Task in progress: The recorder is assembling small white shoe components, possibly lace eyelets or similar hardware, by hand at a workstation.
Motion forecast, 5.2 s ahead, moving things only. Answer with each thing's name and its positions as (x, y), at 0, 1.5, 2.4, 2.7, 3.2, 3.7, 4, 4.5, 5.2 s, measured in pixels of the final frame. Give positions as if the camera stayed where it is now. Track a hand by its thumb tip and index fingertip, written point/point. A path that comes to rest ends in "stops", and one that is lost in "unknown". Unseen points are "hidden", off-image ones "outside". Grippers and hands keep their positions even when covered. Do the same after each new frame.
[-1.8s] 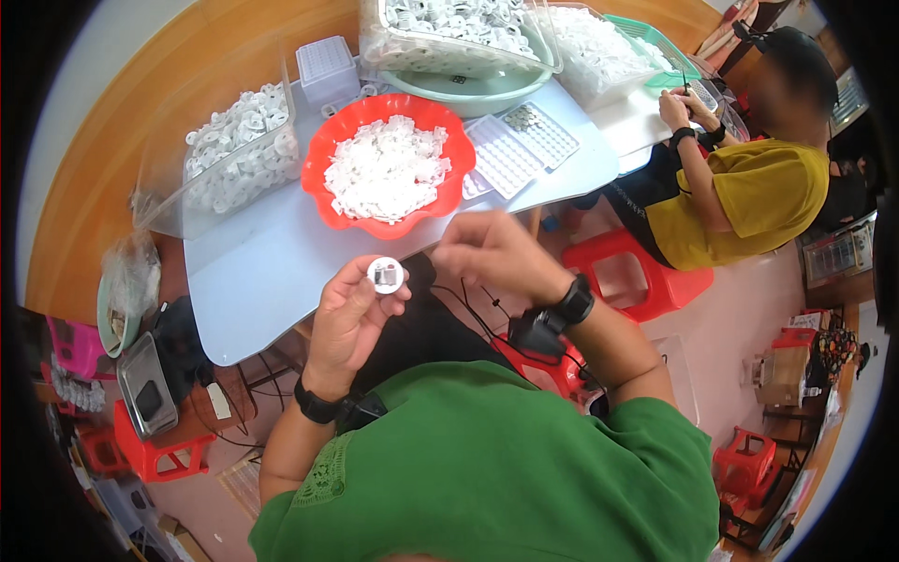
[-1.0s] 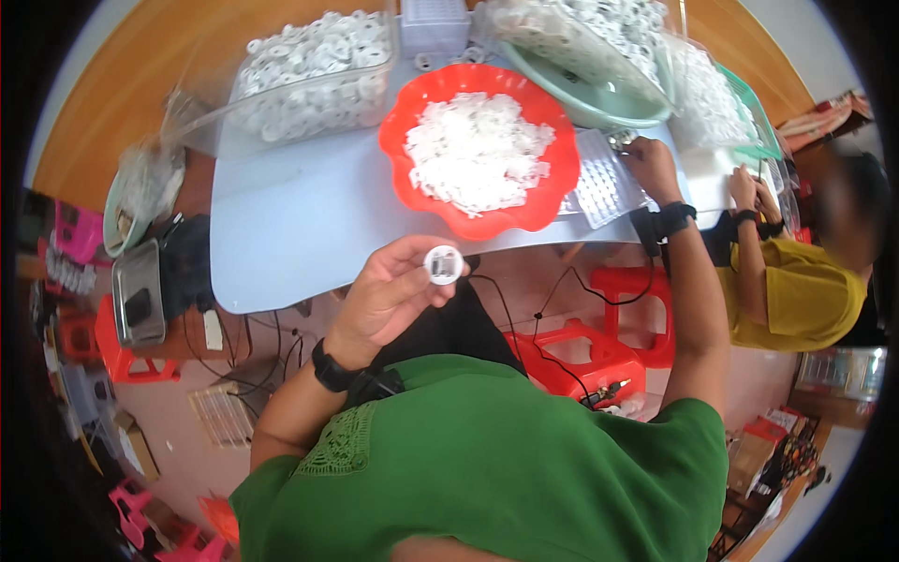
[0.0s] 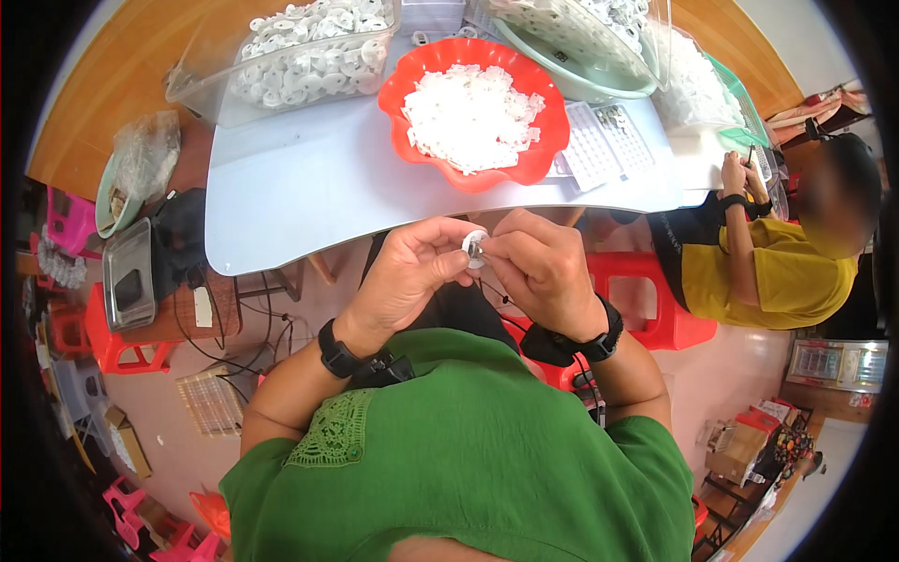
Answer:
round white plastic LED housing: (475, 249) (445, 224) (443, 224) (446, 226) (477, 246) (471, 264) (471, 263) (481, 264) (482, 261)
small silver button battery: (478, 250) (448, 226) (446, 226) (449, 228) (478, 247) hidden hidden hidden hidden
small silver button battery: hidden hidden hidden hidden (493, 249) (472, 267) (471, 264) (480, 265) hidden
left hand: (466, 255)/(481, 233) (428, 221)/(453, 209) (424, 224)/(449, 209) (430, 223)/(453, 212) (461, 247)/(478, 230) (468, 274)/(480, 250) (469, 269)/(482, 251) (474, 268)/(490, 251) (480, 281)/(490, 255)
right hand: (492, 254)/(498, 252) (631, 136)/(630, 134) (625, 137)/(625, 134) (632, 139)/(633, 137) (507, 255)/(515, 245) (492, 274)/(492, 265) (489, 273)/(491, 265) (487, 261)/(499, 248) (493, 281)/(498, 271)

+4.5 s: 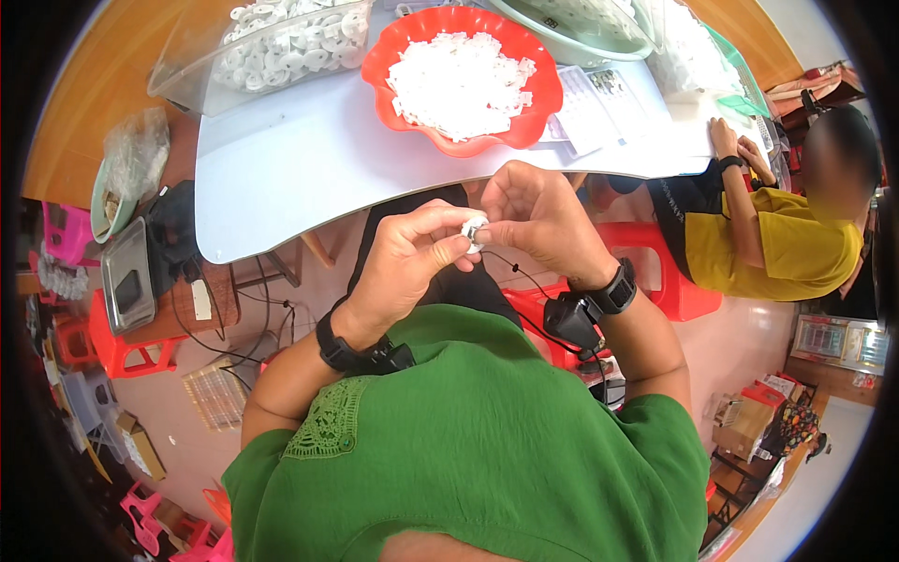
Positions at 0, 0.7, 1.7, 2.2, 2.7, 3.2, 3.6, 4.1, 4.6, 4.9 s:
round white plastic LED housing: (475, 233) (474, 229) (478, 238) (478, 238) (480, 242) (476, 229) (420, 193) (407, 185) (425, 194) (435, 206)
small silver button battery: (473, 235) hidden hidden hidden hidden hidden (426, 194) (414, 185) (432, 195) hidden
small white plastic cover: hidden hidden hidden hidden hidden hidden hidden hidden (485, 151) (449, 199)
left hand: (467, 238)/(484, 218) (474, 250)/(483, 222) (487, 262)/(493, 220) (485, 259)/(492, 223) (489, 260)/(497, 225) (475, 244)/(489, 212) (401, 198)/(425, 174) (387, 189)/(412, 169) (404, 200)/(430, 174) (411, 210)/(437, 187)
right hand: (481, 230)/(493, 215) (488, 249)/(492, 238) (496, 251)/(497, 242) (495, 247)/(497, 242) (499, 247)/(503, 242) (497, 238)/(502, 230) (515, 106)/(515, 108) (510, 108)/(513, 103) (493, 151)/(486, 138) (462, 192)/(460, 185)

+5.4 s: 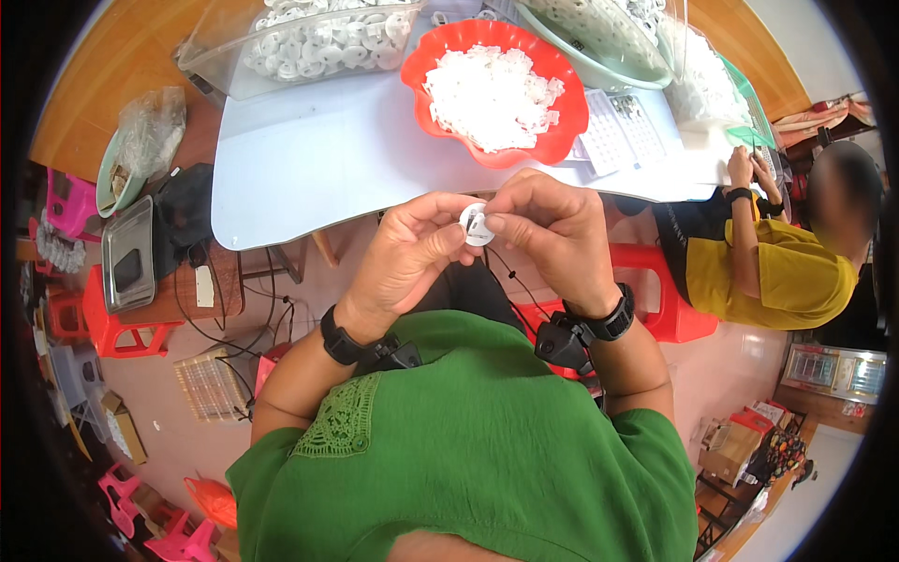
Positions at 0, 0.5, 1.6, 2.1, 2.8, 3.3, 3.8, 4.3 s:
round white plastic LED housing: (476, 225) (478, 222) (486, 218) (482, 218) (486, 219) (486, 228) (481, 218) (495, 231)
left hand: (460, 230)/(480, 204) (463, 230)/(483, 204) (479, 228)/(491, 208) (477, 225)/(490, 213) (478, 221)/(492, 202) (484, 230)/(497, 213) (468, 209)/(489, 195) (484, 224)/(502, 207)
right hand: (494, 219)/(495, 215) (496, 221)/(497, 215) (496, 226)/(509, 215) (490, 223)/(503, 222) (504, 223)/(509, 213) (498, 232)/(506, 230) (497, 223)/(503, 216) (513, 232)/(521, 224)

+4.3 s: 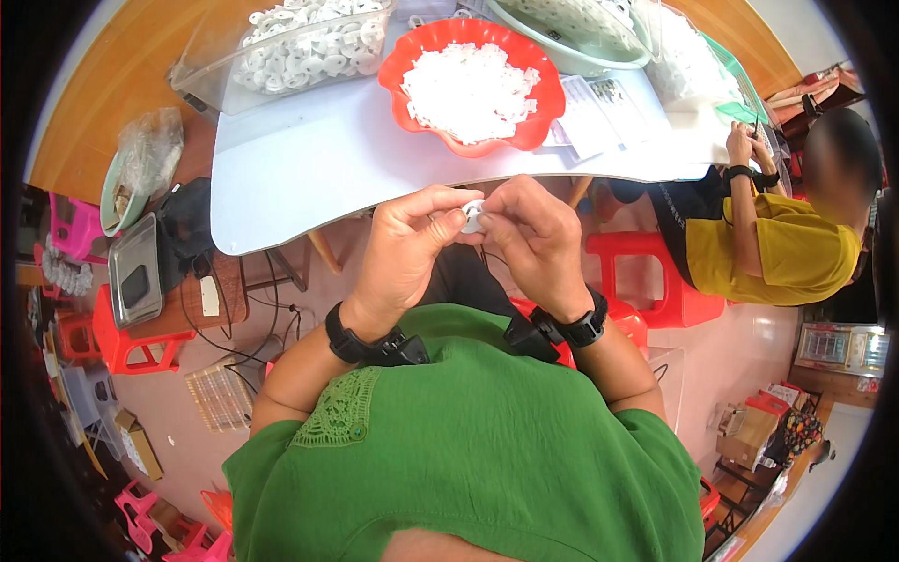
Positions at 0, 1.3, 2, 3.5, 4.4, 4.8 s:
round white plastic LED housing: (473, 216) (476, 214) (480, 208) (469, 207) (490, 199) (495, 211)
small white plastic cover: (475, 216) (478, 216) (483, 209) (472, 209) (492, 201) (498, 213)
left hand: (462, 210)/(479, 193) (471, 213)/(484, 194) (466, 197)/(484, 176) (456, 200)/(479, 190) (488, 205)/(492, 173) (503, 227)/(502, 206)
right hand: (492, 216)/(497, 208) (487, 221)/(495, 215) (495, 211)/(501, 207) (479, 204)/(493, 199) (503, 219)/(508, 210) (512, 231)/(514, 219)

